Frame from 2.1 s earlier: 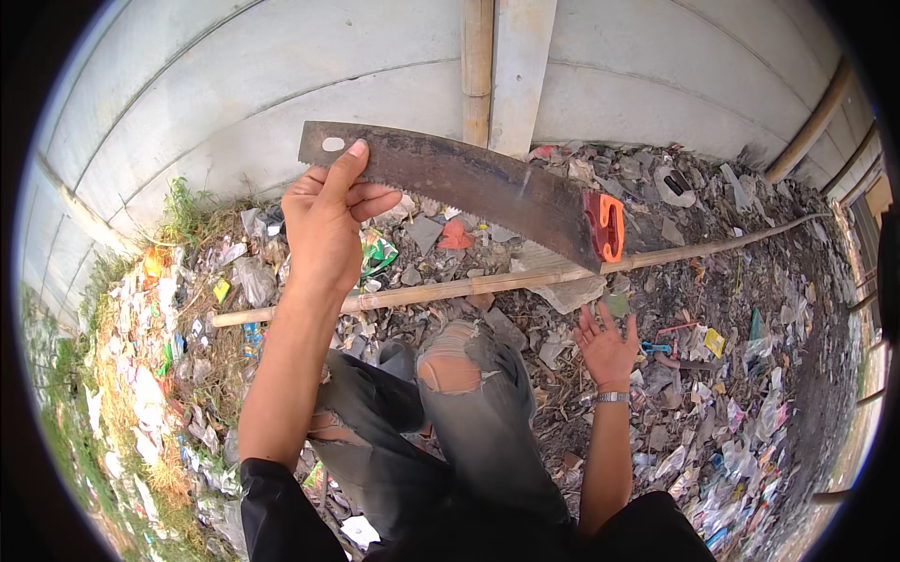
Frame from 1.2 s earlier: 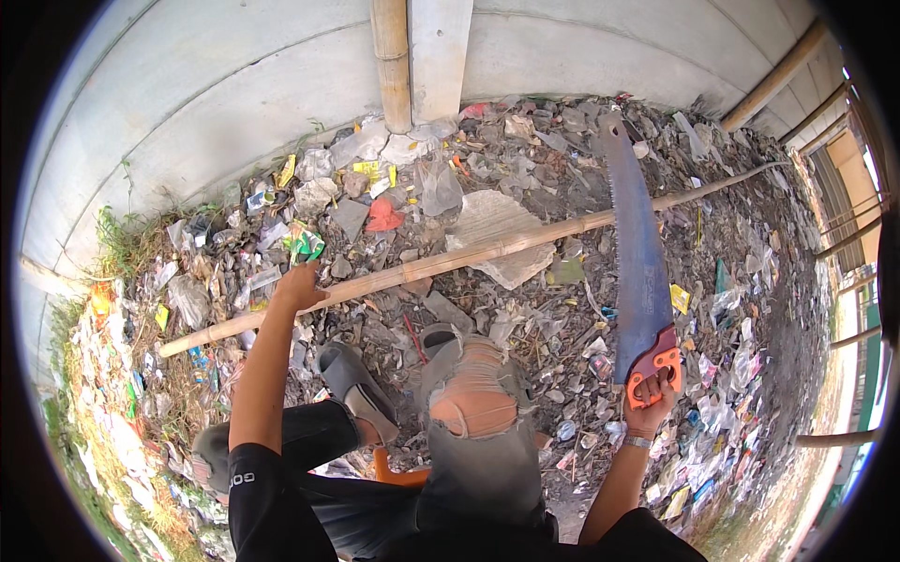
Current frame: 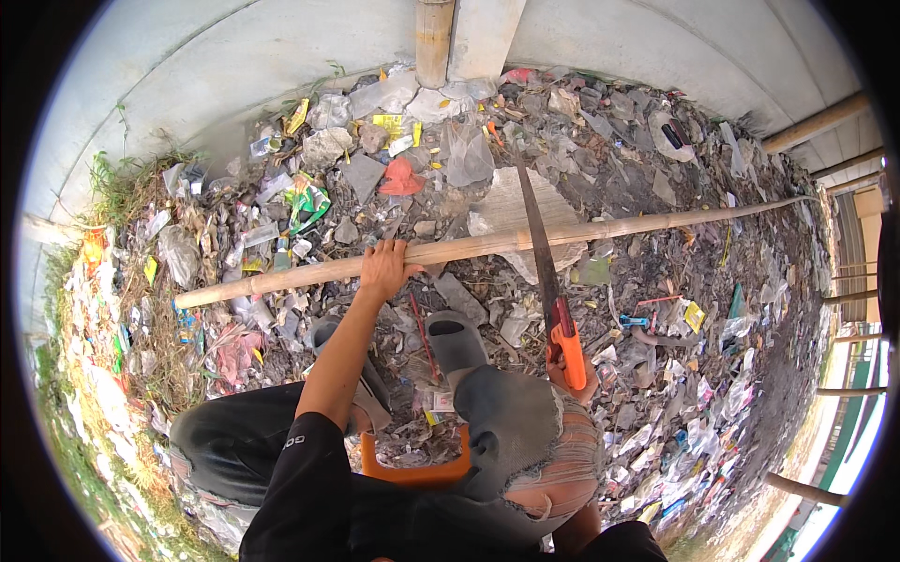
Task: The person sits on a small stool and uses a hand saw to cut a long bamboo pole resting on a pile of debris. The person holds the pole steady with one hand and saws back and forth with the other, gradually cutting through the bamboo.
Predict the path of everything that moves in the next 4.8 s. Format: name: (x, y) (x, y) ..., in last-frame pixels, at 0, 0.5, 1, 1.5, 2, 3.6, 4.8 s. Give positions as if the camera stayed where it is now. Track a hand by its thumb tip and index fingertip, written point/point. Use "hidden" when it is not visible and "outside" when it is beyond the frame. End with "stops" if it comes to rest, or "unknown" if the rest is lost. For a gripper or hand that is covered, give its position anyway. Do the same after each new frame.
hand saw with orange handle: (547, 274) (491, 307) (475, 260) (484, 279) (474, 280) (476, 276) (472, 224)
long bamboo pole: (517, 240) (503, 246) (483, 249) (504, 240) (494, 242) (493, 239) (502, 237)
left hand: (422, 267)/(401, 245) (344, 272)/(337, 251) (389, 280)/(376, 255) (461, 264)/(451, 237) (448, 238)/(438, 247) (414, 261)/(409, 254) (414, 260)/(407, 254)
right hand: (552, 364)/(560, 365) (500, 365)/(507, 362) (503, 357)/(508, 355) (493, 360)/(495, 361) (479, 364)/(487, 378) (481, 365)/(485, 374) (483, 304)/(484, 305)

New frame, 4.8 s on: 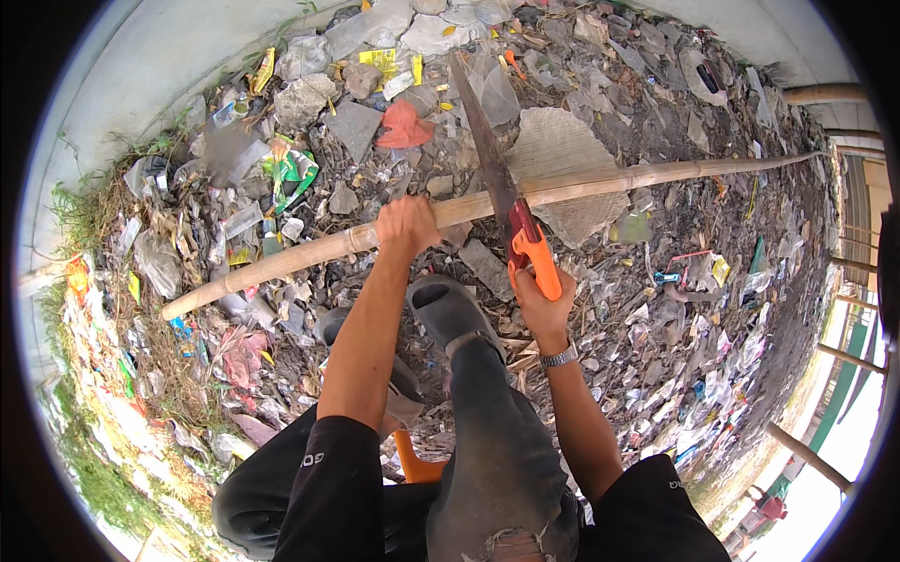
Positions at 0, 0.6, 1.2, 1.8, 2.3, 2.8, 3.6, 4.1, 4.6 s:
hand saw with orange handle: (499, 183) (492, 201) (491, 197) (487, 199) (498, 219) (529, 309) (501, 232) (522, 315) (525, 301)
right hand: (518, 281)/(518, 281) (508, 300)/(512, 307) (503, 291)/(506, 294) (498, 290)/(503, 295) (500, 334)/(504, 338) (532, 382)/(536, 387) (513, 331)/(515, 335) (528, 399)/(535, 408) (528, 390)/(535, 400)

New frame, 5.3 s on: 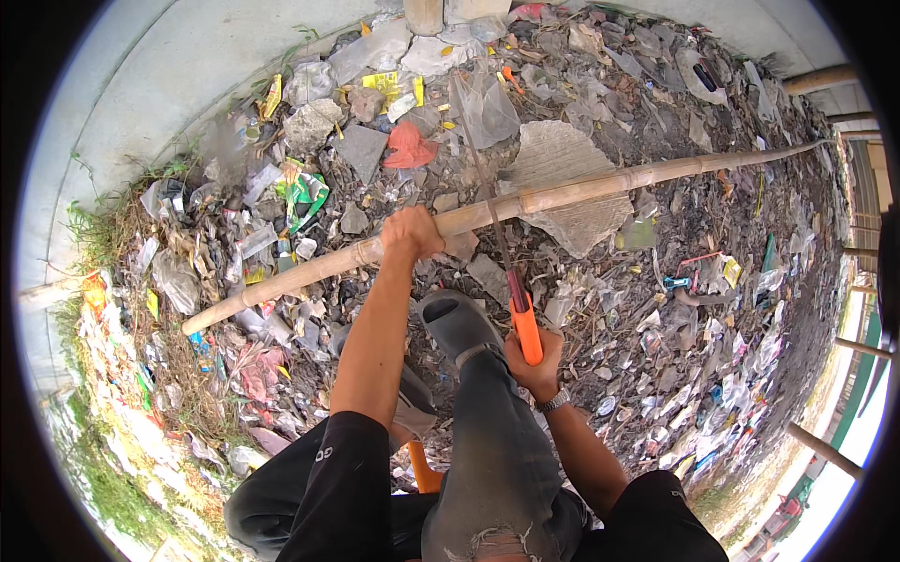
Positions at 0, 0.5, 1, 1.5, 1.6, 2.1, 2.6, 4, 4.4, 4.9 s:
hand saw with orange handle: (503, 246) (491, 216) (503, 229) (499, 235) (495, 236) (498, 240) (510, 256) (544, 259) (524, 278) (513, 267)
left hand: (429, 235)/(418, 229) (424, 237)/(416, 229) (425, 232)/(415, 225) (424, 233)/(414, 226) (420, 232)/(410, 226) (422, 239)/(414, 231) (431, 246)/(422, 236) (428, 233)/(422, 220) (443, 244)/(432, 219) (456, 230)/(443, 219)
right hand: (518, 336)/(523, 345) (515, 317)/(522, 326) (531, 331)/(534, 342) (510, 323)/(517, 333) (512, 349)/(519, 359) (521, 357)/(526, 367) (523, 364)/(530, 373) (583, 415)/(590, 415) (545, 393)/(552, 395) (528, 377)/(535, 384)

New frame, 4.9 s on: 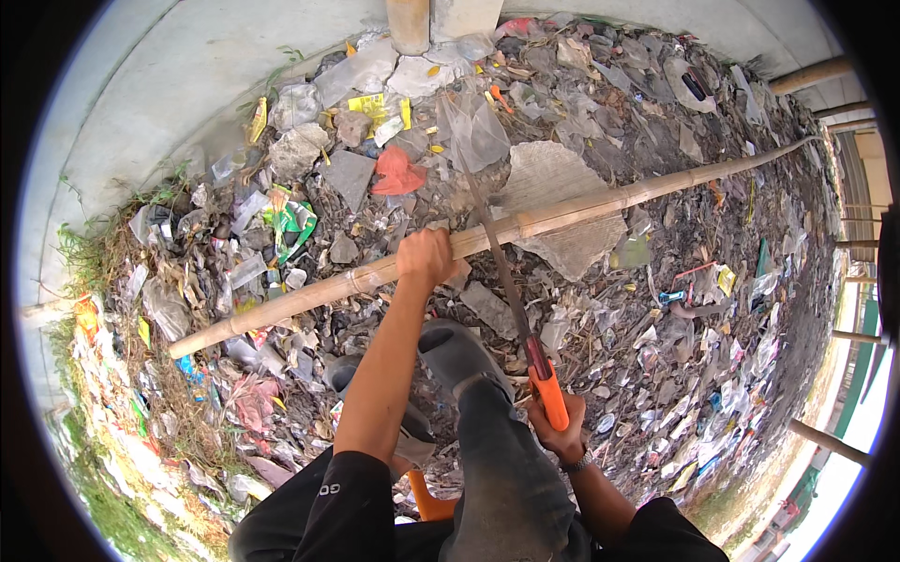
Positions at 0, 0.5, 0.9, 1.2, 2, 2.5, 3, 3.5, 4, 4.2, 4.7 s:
hand saw with orange handle: (512, 295) (523, 322) (497, 258) (522, 278) (533, 343) (506, 274) (521, 298) (530, 357) (535, 343) (494, 240) (531, 253)
long bamboo pole: (520, 225) (522, 222) (518, 227) (521, 225) (518, 224) (516, 222) (514, 223) (514, 216) (515, 213) (514, 227) (499, 228)
left hand: (453, 257)/(439, 246) (444, 254)/(439, 246) (446, 259)/(438, 250) (445, 257)/(437, 247) (444, 257)/(438, 248) (446, 258)/(436, 243) (456, 259)/(440, 237) (441, 246)/(436, 238) (437, 245)/(432, 237) (444, 258)/(437, 247) (440, 259)/(435, 245)
right hand: (530, 405)/(537, 412) (544, 438)/(553, 447) (513, 348)/(517, 352) (541, 394)/(548, 398) (557, 456)/(563, 463) (528, 372)/(536, 378) (540, 411)/(550, 417) (547, 451)/(556, 458) (554, 445)/(561, 452) (528, 345)/(533, 349) (563, 378)/(569, 389)

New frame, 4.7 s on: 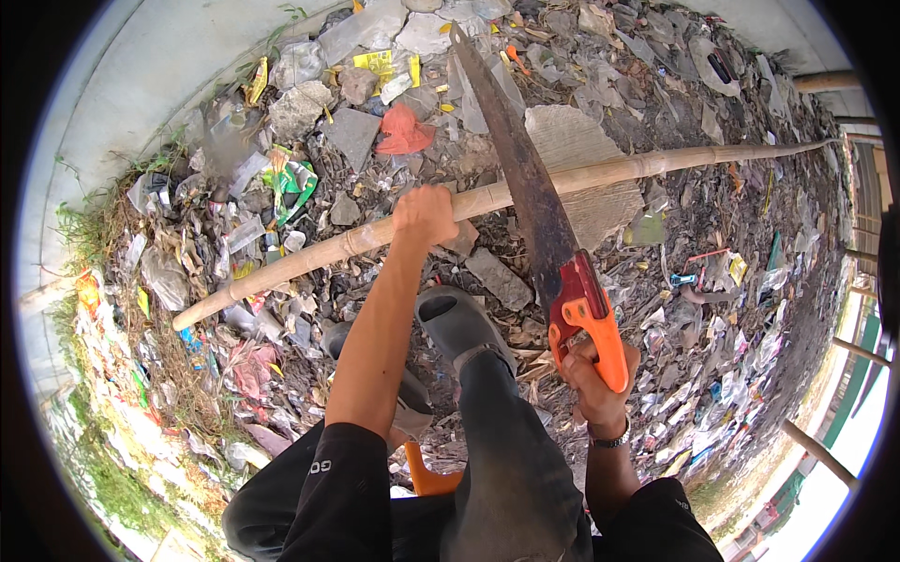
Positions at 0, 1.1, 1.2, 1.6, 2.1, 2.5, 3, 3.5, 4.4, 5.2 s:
hand saw with orange handle: (543, 222) (509, 218) (496, 191) (501, 191) (525, 259) (526, 302) (500, 229) (530, 252) (522, 314) (537, 317)
long bamboo pole: (509, 192) (531, 195) (523, 187) (529, 189) (525, 189) (522, 191) (520, 195) (518, 184) (512, 175) (518, 182)
left hand: (446, 223)/(441, 208) (446, 219)/(439, 210) (444, 214)/(436, 204) (444, 222)/(437, 212) (447, 222)/(438, 210) (447, 218)/(435, 211) (446, 218)/(433, 208) (439, 219)/(430, 205) (435, 208)/(424, 197) (417, 218)/(404, 209)
right hand: (569, 359)/(575, 371) (521, 331)/(529, 339) (514, 292)/(521, 300) (519, 294)/(524, 295) (542, 395)/(551, 400) (540, 411)/(547, 417) (514, 327)/(521, 329) (549, 397)/(558, 400) (545, 404)/(552, 412) (557, 427)/(564, 430)

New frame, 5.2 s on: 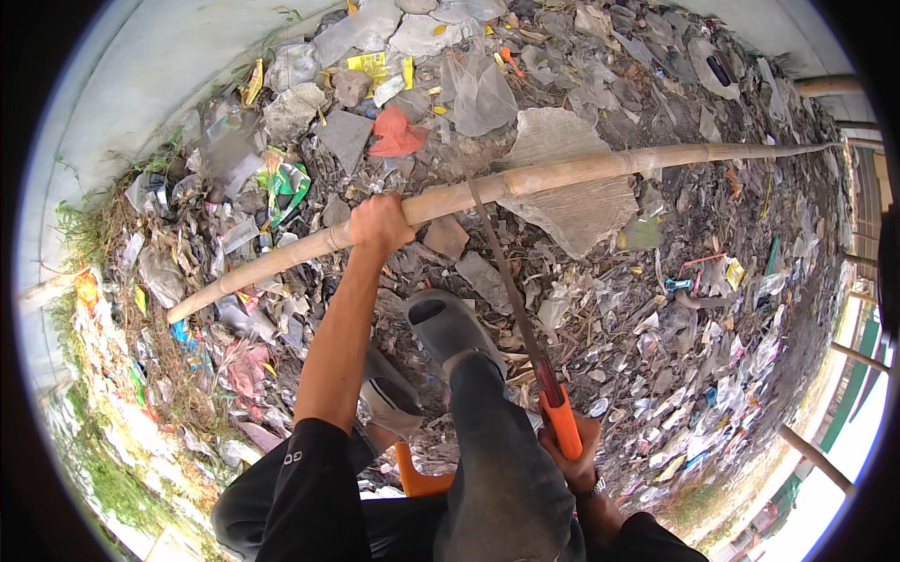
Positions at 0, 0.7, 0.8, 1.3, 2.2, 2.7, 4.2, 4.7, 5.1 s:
hand saw with orange handle: (523, 320) (490, 231) (489, 230) (526, 193) (501, 281) (510, 278) (484, 219) (483, 231) (477, 218)
right hand: (542, 431)/(550, 434) (518, 337)/(525, 336) (517, 335)/(525, 331) (560, 356)/(588, 367) (519, 398)/(529, 407) (541, 391)/(541, 385) (506, 320)/(512, 326) (504, 332)/(508, 333) (504, 313)/(514, 314)

